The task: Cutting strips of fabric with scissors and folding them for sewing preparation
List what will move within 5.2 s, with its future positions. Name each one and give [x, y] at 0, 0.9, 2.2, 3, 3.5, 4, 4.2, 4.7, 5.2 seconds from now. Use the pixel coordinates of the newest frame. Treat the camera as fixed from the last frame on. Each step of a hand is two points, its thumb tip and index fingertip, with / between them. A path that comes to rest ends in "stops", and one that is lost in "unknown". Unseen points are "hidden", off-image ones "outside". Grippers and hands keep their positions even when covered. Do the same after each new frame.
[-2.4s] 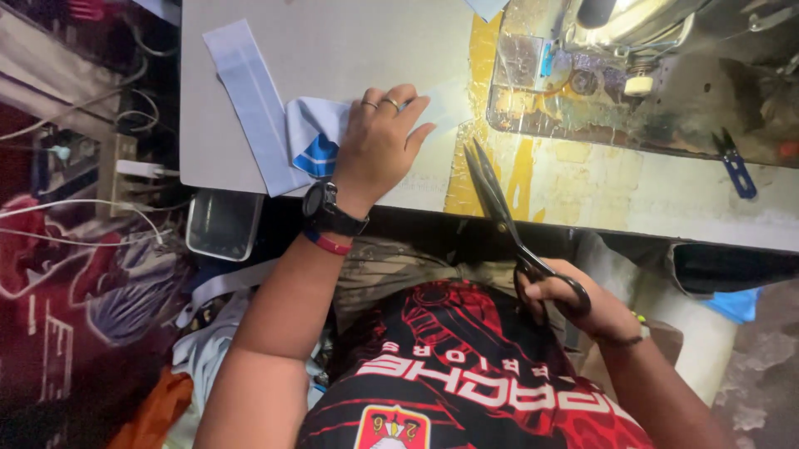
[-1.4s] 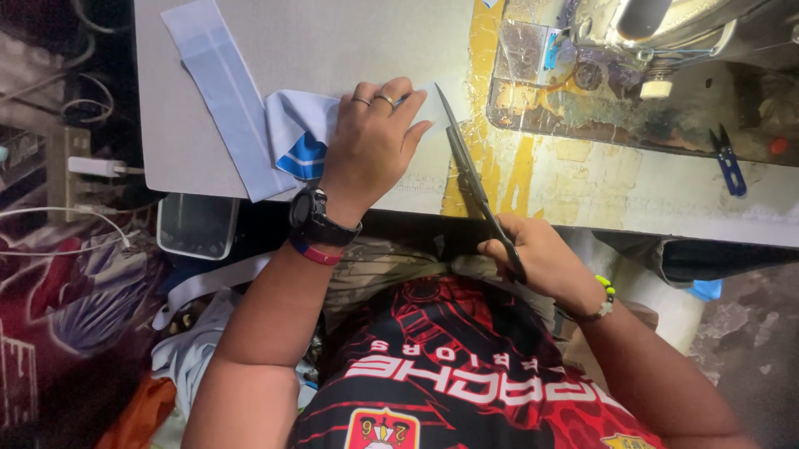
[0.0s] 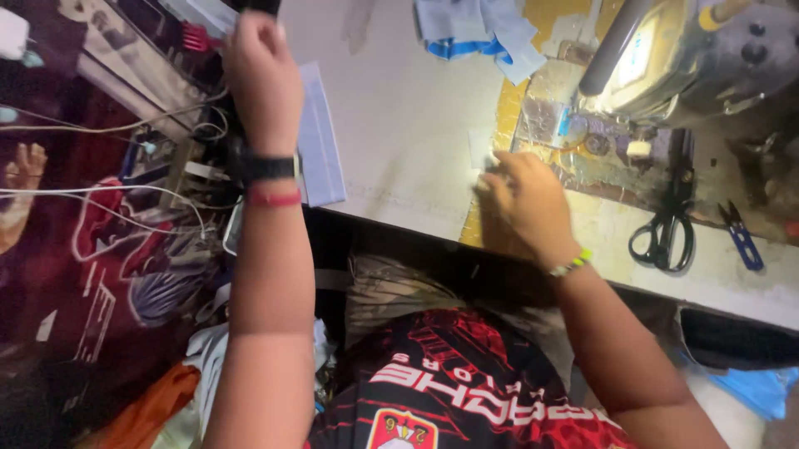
pale blue fabric strip with white stripe: [320, 135] [413, 176] [410, 175] [407, 173] [413, 172] [423, 173] stops
left hand: [276, 29]/[272, 33] [462, 169]/[446, 161] [450, 175]/[445, 174] [450, 171]/[446, 170] [451, 166]/[445, 175] [438, 188]/[448, 185] [455, 176]/[459, 170] stops
right hand: [485, 178]/[492, 158] [483, 179]/[485, 179] [482, 182]/[480, 185] [478, 180]/[482, 175] [483, 189]/[486, 178] [466, 217]/[460, 218] [490, 192]/[493, 188] [493, 188]/[499, 187] [490, 198]/[498, 197]

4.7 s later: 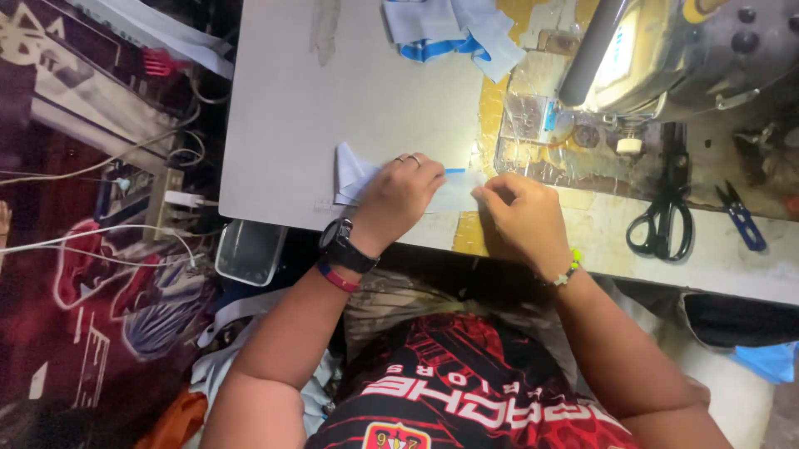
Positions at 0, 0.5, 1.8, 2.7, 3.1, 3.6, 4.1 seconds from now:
large black scissors: [668, 197] [668, 197] [668, 197] [523, 293] [471, 259] [460, 249] [457, 237]
pale blue fabric strip with white stripe: [406, 185] [406, 188] [398, 177] [387, 188] [383, 192] [383, 189] [377, 192]
left hand: [442, 177]/[439, 175] [442, 182]/[440, 180] [441, 185]/[436, 168] [431, 182]/[428, 163] stops
right hand: [480, 191]/[487, 189] [479, 201]/[486, 199] [592, 192]/[598, 189] [538, 352]/[538, 353] [466, 313]/[476, 314] [458, 304]/[470, 309] [461, 288]/[475, 295]

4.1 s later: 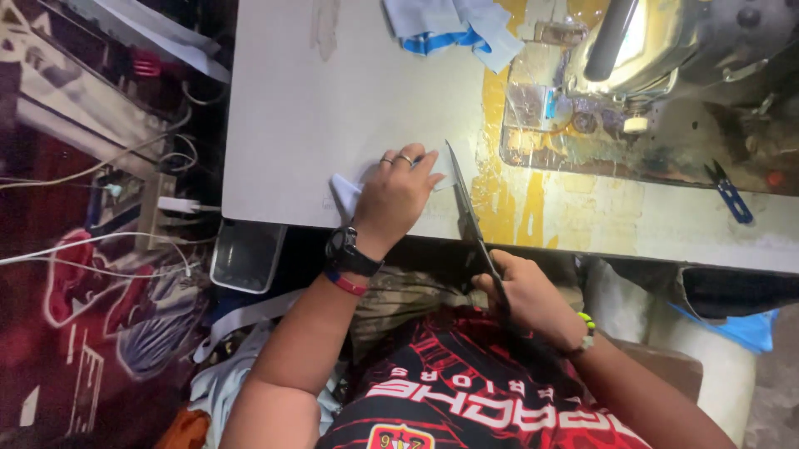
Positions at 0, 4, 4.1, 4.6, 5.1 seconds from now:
large black scissors: [472, 227] [724, 178] stops
pale blue fabric strip with white stripe: [387, 187] [394, 149] stops
short blue and white fabric piece: [493, 37] [411, 56] [399, 72] [373, 47] [494, 196]
left hand: [440, 175]/[434, 154] [422, 45]/[417, 39] [411, 30]/[408, 30] [425, 23]/[417, 35] unknown

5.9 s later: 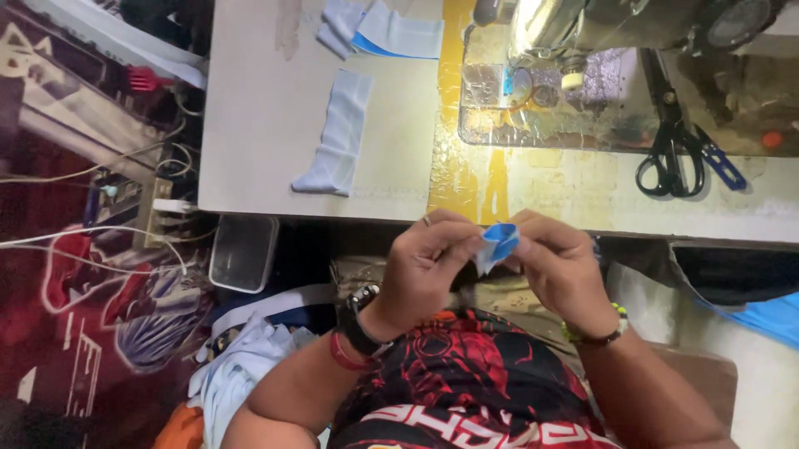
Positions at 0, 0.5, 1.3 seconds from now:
short blue and white fabric piece: [497, 244] [497, 205] [500, 182]
left hand: [477, 239]/[483, 236] [500, 213]/[496, 206] [480, 166]/[474, 170]
right hand: [512, 238]/[509, 251] [505, 213]/[504, 189] [519, 168]/[519, 171]

